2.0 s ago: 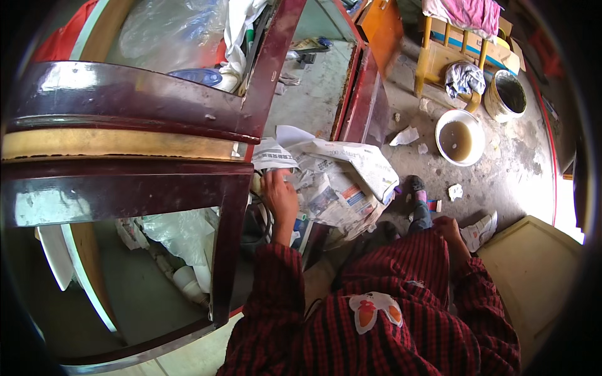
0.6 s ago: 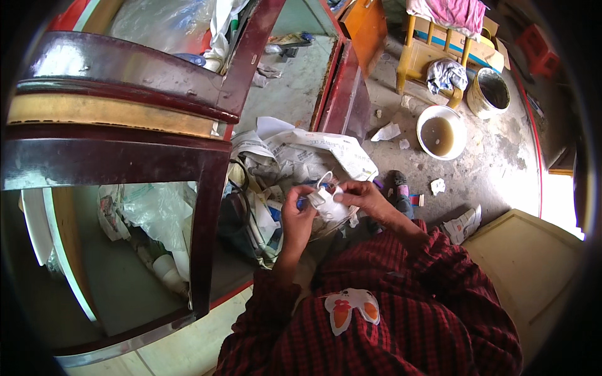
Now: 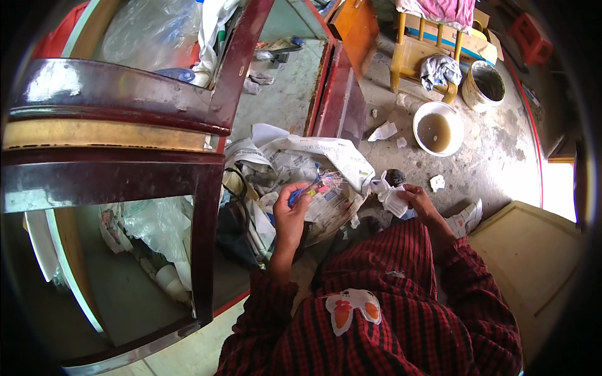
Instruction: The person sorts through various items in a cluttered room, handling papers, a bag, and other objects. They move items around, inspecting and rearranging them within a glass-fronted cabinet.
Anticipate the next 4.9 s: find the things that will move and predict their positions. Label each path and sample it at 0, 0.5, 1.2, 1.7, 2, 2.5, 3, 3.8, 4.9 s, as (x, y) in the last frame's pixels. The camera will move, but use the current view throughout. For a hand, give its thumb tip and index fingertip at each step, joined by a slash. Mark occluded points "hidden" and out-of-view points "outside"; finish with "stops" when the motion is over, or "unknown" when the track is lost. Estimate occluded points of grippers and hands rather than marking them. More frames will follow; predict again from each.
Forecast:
white face mask: (391, 196) (363, 205) (357, 217) (413, 218) (415, 216) (408, 186) (402, 187) (441, 179) (397, 184)
pink and yellow lighter: (311, 189) (321, 185) (347, 180) (291, 122) (298, 76) (295, 58) stops
blue lanyard: (295, 196) (321, 194) (338, 196) (398, 205) (408, 190) (393, 158) (379, 162) (385, 152) hidden
pink tassel: (325, 181) (332, 199) (365, 201) (382, 202) (400, 200) (391, 169) (378, 172) (378, 171) hidden
left hand: (309, 196)/(304, 186) (310, 192)/(313, 185) (339, 191)/(342, 186) (295, 124)/(297, 124) (303, 86)/(303, 86) (374, 121)/(379, 120) (365, 162)/(367, 157) (367, 150)/(382, 149) (389, 172)/(392, 171)
right hand: (397, 193)/(398, 199) (368, 196)/(361, 183) (349, 201)/(344, 200) (413, 204)/(414, 207) (413, 204)/(417, 208) (406, 169)/(402, 172) (399, 168)/(392, 169) (446, 179)/(442, 184) (408, 183)/(405, 181)

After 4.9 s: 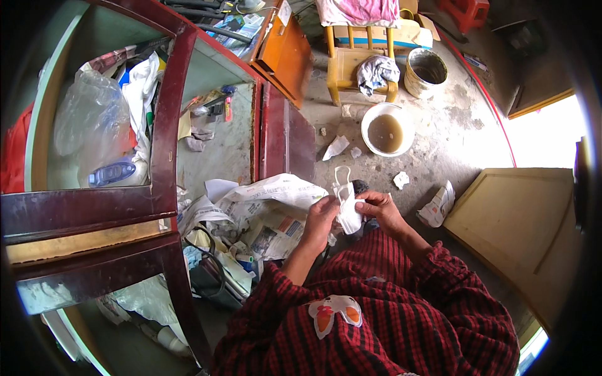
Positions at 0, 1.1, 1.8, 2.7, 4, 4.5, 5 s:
white face mask: (348, 208) (415, 190) stops
blue lanyard: hidden (346, 205) (339, 199) (334, 192) (294, 153) (335, 155) (376, 196)
pink tassel: hidden (335, 198) (339, 212) (318, 198) (290, 167) (251, 145) (244, 95)
left hand: (338, 199)/(341, 196) (311, 199)/(311, 189) (329, 200)/(328, 196) (304, 183)/(317, 183) (284, 154)/(291, 151) (219, 129)/(225, 125) (218, 91)/(220, 87)
right hand: (359, 204)/(356, 203) (353, 208)/(351, 211) (347, 192)/(345, 200) (331, 175)/(324, 189) (295, 148)/(297, 155) (342, 150)/(348, 158) (381, 187)/(385, 193)

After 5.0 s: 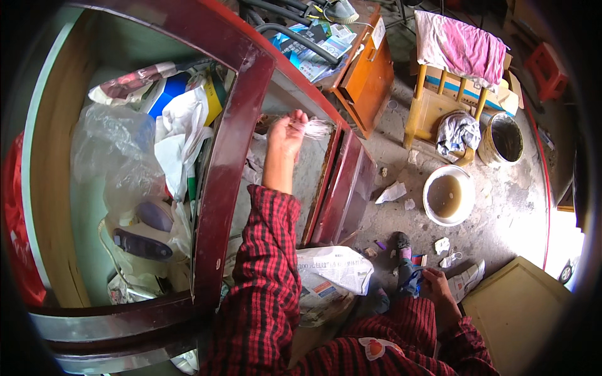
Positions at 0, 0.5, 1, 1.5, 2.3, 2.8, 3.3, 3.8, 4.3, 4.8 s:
blue lanyard: (416, 277) (425, 256) (418, 255) (368, 284) (388, 296) (423, 271) (399, 266) (360, 297) (332, 303) (310, 306)
pink tassel: (315, 128) (295, 132) stops
small clear bottle with dark cap: hidden hidden hidden hidden (274, 257) (278, 198) (283, 147) stops
left hand: (286, 116)/(289, 111) (268, 120)/(271, 118) (293, 166)/(284, 155) (250, 270)/(240, 261) (276, 250)/(273, 240) (294, 136)/(292, 140) (268, 256)/(260, 242) (240, 304)/(217, 298) (235, 314)/(216, 306) (222, 322)/(212, 319)
right hand: (424, 271)/(425, 278) (428, 266)/(427, 272) (417, 264)/(427, 274) (364, 290)/(364, 271) (382, 294)/(382, 289) (421, 276)/(422, 274) (402, 274)/(401, 273) (320, 302)/(317, 298) (302, 317)/(301, 313) (267, 322)/(268, 309)

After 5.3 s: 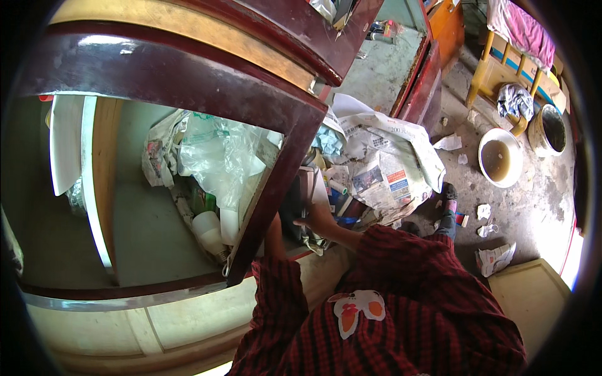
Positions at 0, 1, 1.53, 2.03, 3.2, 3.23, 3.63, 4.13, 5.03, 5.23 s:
blue lanyard: (348, 220) (433, 228) hidden hidden (514, 250) (511, 247) (508, 196) (477, 230) (423, 20) (419, 23)
black handbag: (299, 202) (382, 208) (483, 204) (548, 193) (521, 179) (517, 176) (500, 146) (461, 76) (353, 46) (352, 49)
white printed paper sheet: hidden hidden (336, 184) (342, 204) (348, 189) stops
crumpled light blue mask: (328, 141) (328, 141) (337, 120) (355, 150) hidden hidden hidden (468, 162) stops
left hand: (268, 195)/(254, 189) (313, 202)/(322, 184) (425, 230)/(432, 180) (358, 198)/(350, 170) (452, 176)/(477, 172) (451, 176)/(473, 171) (458, 161)/(458, 152) (423, 105)/(435, 106) (313, 61)/(321, 61) (307, 71)/(317, 69)
right hand: (294, 223)/(305, 208) (416, 227)/(409, 220) (493, 247)/(489, 217) (539, 244)/(541, 222) (512, 228)/(515, 222) (510, 226)/(512, 220) (500, 195)/(499, 188) (459, 226)/(440, 217) (399, 35)/(400, 29) (399, 37)/(394, 26)

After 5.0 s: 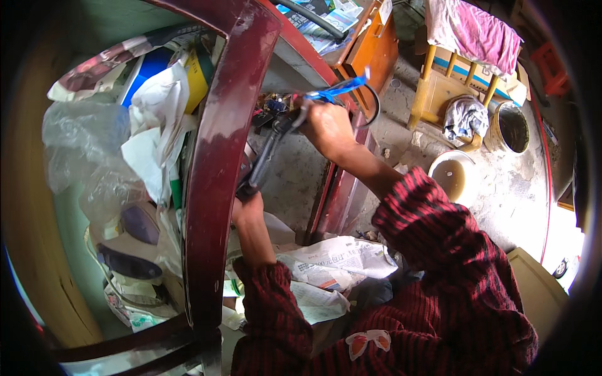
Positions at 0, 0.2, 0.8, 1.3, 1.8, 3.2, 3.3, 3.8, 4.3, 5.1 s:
blue lanyard: (337, 90) (332, 94) (346, 108) (378, 146) (441, 234) (294, 104) stops
black handbag: (246, 169) (247, 168) (252, 143) (259, 156) stops
crumpled newspaper: (337, 263) (337, 263) (337, 263) (337, 263) (337, 263) (337, 263) (310, 274) (313, 271) (379, 266) (339, 265)
clear plastic wrapper: hidden hidden hidden hidden hidden hidden hidden (245, 288) (315, 290) (398, 255)
left hand: (214, 179)/(224, 170) (213, 187)/(224, 176) (226, 161)/(242, 148) (290, 190)/(282, 179) (333, 143)/(326, 128) (238, 280)/(217, 272) (246, 285)/(216, 277) (257, 290)/(230, 280) (312, 308)/(299, 294) (326, 305)/(341, 291)
right hand: (306, 123)/(305, 112) (305, 127)/(298, 111) (327, 133)/(325, 123) (382, 163)/(385, 160) (444, 228)/(442, 230) (341, 204)/(338, 183) (323, 247)/(319, 223) (332, 273)/(332, 260) (405, 293)/(407, 276) (357, 312)/(359, 302)

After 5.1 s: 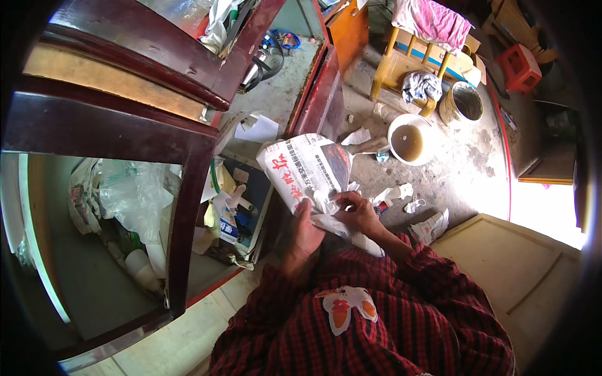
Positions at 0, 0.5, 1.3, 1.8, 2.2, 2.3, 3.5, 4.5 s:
crumpled newspaper: (312, 183) (335, 210) (380, 226) (399, 218) (407, 228) (407, 228) (407, 228) hidden
left hand: (305, 201)/(319, 191) (321, 226)/(330, 224) (331, 241)/(332, 236) (242, 210)/(241, 202) (344, 259)/(345, 253) (347, 264)/(348, 257) (339, 250)/(340, 248) (264, 192)/(261, 188)
right hand: (337, 214)/(338, 202) (381, 202)/(379, 198) (391, 241)/(393, 238) (402, 230)/(402, 224) (381, 221)/(381, 222) (376, 209)/(376, 211) (393, 178)/(390, 177) (327, 66)/(329, 70)

